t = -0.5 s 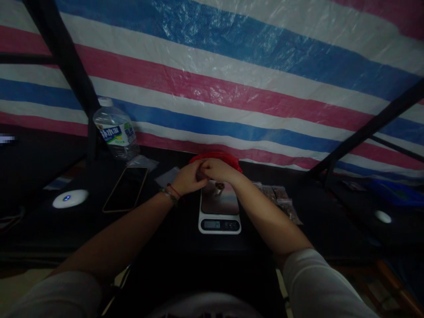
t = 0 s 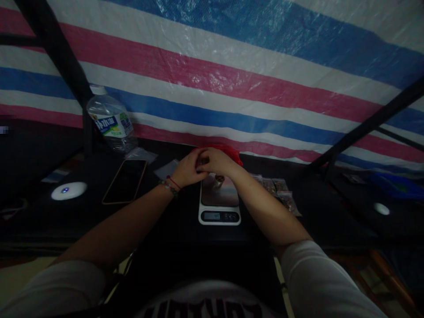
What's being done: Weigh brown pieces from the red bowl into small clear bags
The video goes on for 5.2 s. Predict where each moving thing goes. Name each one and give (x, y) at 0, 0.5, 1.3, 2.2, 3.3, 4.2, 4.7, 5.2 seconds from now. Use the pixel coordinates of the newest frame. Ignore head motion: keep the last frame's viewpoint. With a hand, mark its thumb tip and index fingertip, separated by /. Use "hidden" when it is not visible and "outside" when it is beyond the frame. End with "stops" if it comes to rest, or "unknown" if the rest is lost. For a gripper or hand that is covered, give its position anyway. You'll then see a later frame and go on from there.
small clear plastic bag: (200, 163) (196, 159) (192, 157) (191, 158) (192, 159) (195, 160) (196, 161) (191, 159)
left hand: (206, 172)/(206, 150) (204, 162)/(201, 157) (199, 158)/(198, 156) (200, 159)/(198, 156) (201, 159)/(199, 158) (204, 163)/(202, 159) (203, 165)/(203, 162) (199, 161)/(197, 159)
right hand: (198, 168)/(199, 167) (222, 157)/(217, 155) (215, 165)/(211, 166) (222, 172)/(218, 173) (220, 176)/(218, 179) (231, 166)/(225, 163) (236, 168)/(225, 164) (210, 164)/(204, 165)

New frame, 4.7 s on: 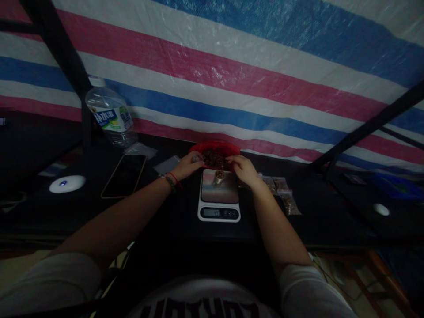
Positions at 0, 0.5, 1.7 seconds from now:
right hand: (237, 166)/(225, 161) (210, 161)/(204, 162) (218, 174)/(219, 174)

